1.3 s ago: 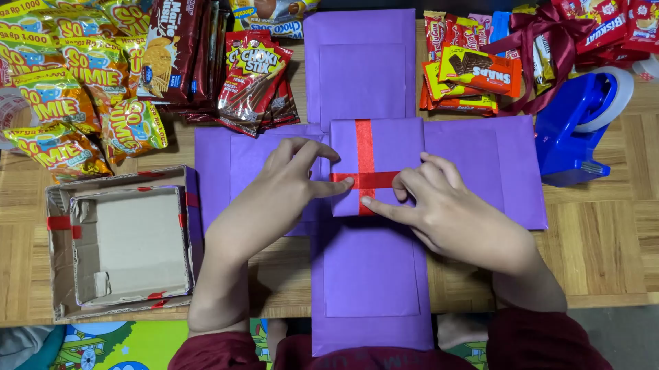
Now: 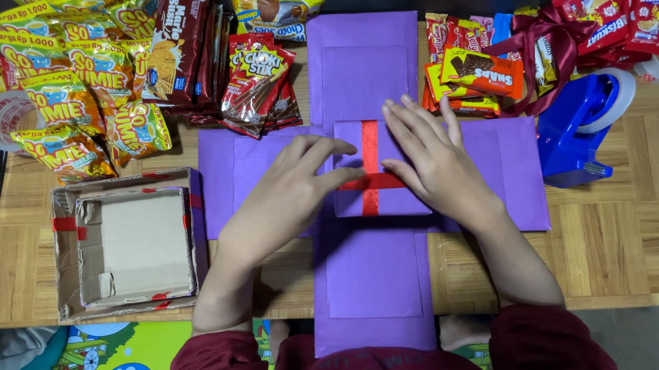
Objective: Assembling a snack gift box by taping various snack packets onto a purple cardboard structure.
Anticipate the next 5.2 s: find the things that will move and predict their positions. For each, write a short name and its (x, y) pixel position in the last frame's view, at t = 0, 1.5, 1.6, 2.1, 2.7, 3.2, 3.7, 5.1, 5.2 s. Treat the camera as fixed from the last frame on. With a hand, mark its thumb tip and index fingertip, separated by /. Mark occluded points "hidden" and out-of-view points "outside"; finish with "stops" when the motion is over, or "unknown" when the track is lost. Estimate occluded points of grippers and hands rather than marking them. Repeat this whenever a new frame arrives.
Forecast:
orange and yellow Snaps packet: (482, 73) (482, 73) (482, 73) (482, 73) (483, 78) (485, 65) (414, 46) (351, 65) (351, 63)
left hand: (336, 191)/(358, 174) (343, 166)/(310, 99) (353, 175)/(324, 98) (351, 134)/(363, 111) (454, 90)/(459, 85) (421, 51)/(427, 48) (310, 59)/(318, 54) (326, 81)/(351, 76) (326, 83)/(353, 73)
right hand: (381, 165)/(385, 111) (426, 172)/(435, 106) (411, 189)/(416, 114) (493, 104)/(498, 67) (476, 91)/(481, 54) (480, 87)/(489, 48) (424, 72)/(406, 29) (358, 108)/(357, 69) (355, 110)/(357, 69)

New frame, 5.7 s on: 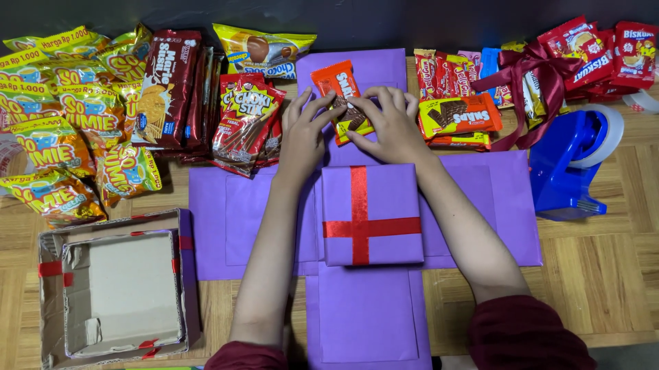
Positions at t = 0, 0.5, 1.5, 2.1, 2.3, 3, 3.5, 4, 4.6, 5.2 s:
orange and yellow Snaps packet: (342, 102) (329, 97) (342, 116) (340, 125) (338, 127) (339, 126) (337, 123) (331, 123) (332, 125) (332, 120)
orange and yellow Snaps packet: (460, 115) (460, 115) (460, 115) (460, 115) (446, 117) (445, 112) (379, 117) (375, 119) stops
left hand: (319, 123)/(346, 109) (312, 121)/(333, 108) (304, 121)/(327, 111) (309, 121)/(333, 110) (316, 123)/(340, 113) (318, 126)/(344, 113) (327, 122)/(341, 110) (330, 122)/(337, 111) (329, 127)/(341, 114) (316, 116)/(329, 97)
right hand: (350, 135)/(351, 99) (357, 126)/(349, 102) (346, 132)/(343, 110) (398, 116)/(393, 101) (435, 137)/(430, 104) (431, 137)/(429, 93) (358, 114)/(377, 85) (374, 139)/(368, 112) (367, 132)/(368, 112) (367, 109)/(368, 98)

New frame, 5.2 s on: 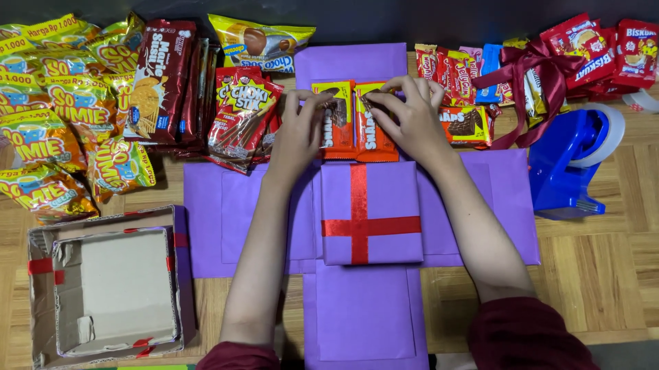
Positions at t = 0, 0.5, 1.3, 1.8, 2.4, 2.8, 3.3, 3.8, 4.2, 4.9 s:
left hand: (318, 115)/(331, 95) (326, 152)/(335, 111) (328, 156)/(336, 116) (327, 130)/(333, 103) (533, 296)/(549, 284) (518, 235)/(547, 212) (530, 221)/(558, 197) (532, 220)/(560, 197) (542, 255)/(576, 226) (330, 113)/(336, 102)
right hand: (370, 108)/(370, 98) (408, 133)/(407, 119) (390, 149)/(386, 115) (398, 135)/(399, 102) (621, 140)/(654, 134) (578, 190)/(580, 192) (575, 213)/(577, 213) (570, 223)/(577, 221) (575, 228)/(583, 225) (389, 115)/(377, 96)

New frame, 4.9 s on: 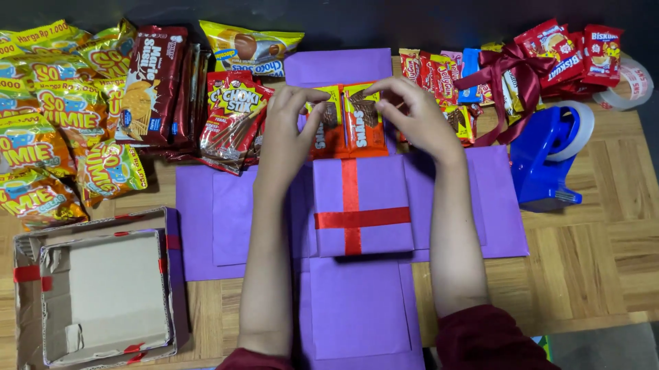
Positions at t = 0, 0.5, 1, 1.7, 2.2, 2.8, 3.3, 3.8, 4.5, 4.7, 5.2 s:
left hand: (323, 107)/(328, 96) (342, 112)/(337, 97) (341, 113)/(332, 109) (342, 111)/(334, 115) (341, 117)/(330, 121) (339, 117)/(329, 120) (340, 118)/(330, 120) (340, 121)/(329, 122) (339, 122)/(329, 122) (339, 122)/(329, 123) (338, 121)/(323, 118)
right hand: (379, 108)/(367, 91) (349, 112)/(343, 109) (352, 108)/(345, 88) (351, 111)/(354, 106) (350, 117)/(361, 116) (352, 116)/(364, 119) (356, 120)/(361, 119) (350, 126)/(362, 123) stops

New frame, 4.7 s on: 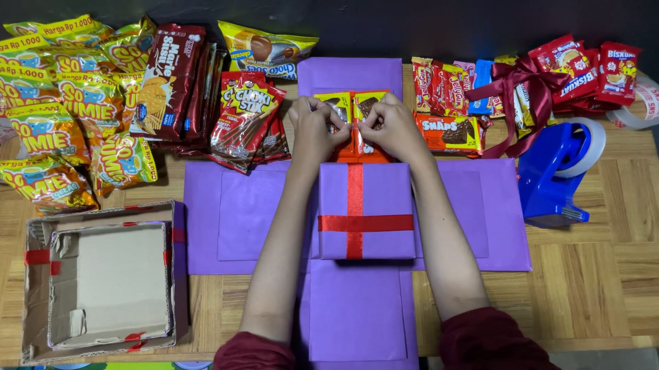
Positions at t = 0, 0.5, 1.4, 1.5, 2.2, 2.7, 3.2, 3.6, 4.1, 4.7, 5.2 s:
left hand: (350, 128)/(340, 128) (349, 127)/(334, 123) (342, 126)/(332, 125) (343, 126)/(332, 126) (429, 174)/(428, 157) (527, 238)/(545, 216) (536, 230)/(557, 201) (537, 230)/(557, 203) (524, 230)/(549, 200) (341, 121)/(346, 104) (305, 110)/(298, 96)
right hand: (361, 131)/(371, 130) (362, 130)/(373, 128) (366, 126)/(373, 112) (369, 125)/(374, 112) (557, 103)/(563, 97) (574, 194)/(570, 193) (581, 205)/(580, 206) (566, 227)/(574, 227) (568, 229)/(576, 235) (435, 124)/(433, 117) (396, 132)/(396, 111)

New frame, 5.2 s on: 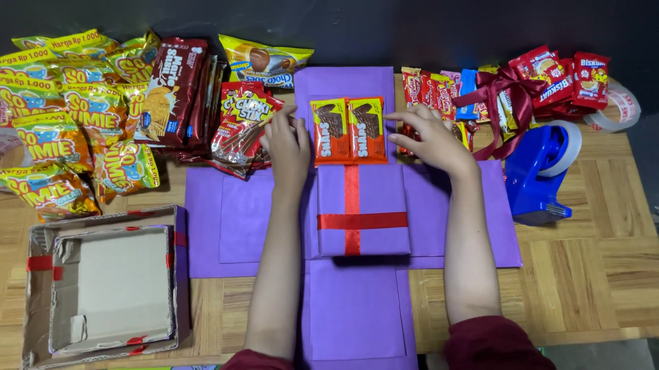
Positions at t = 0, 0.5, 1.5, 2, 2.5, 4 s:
left hand: (303, 121)/(296, 108) (315, 120)/(306, 112) (328, 122)/(309, 103) (325, 122)/(306, 104) stops
right hand: (389, 139)/(389, 120) (396, 134)/(395, 130) (394, 127)/(391, 93) (389, 123)/(389, 97) (388, 124)/(388, 98) (385, 132)/(387, 105)

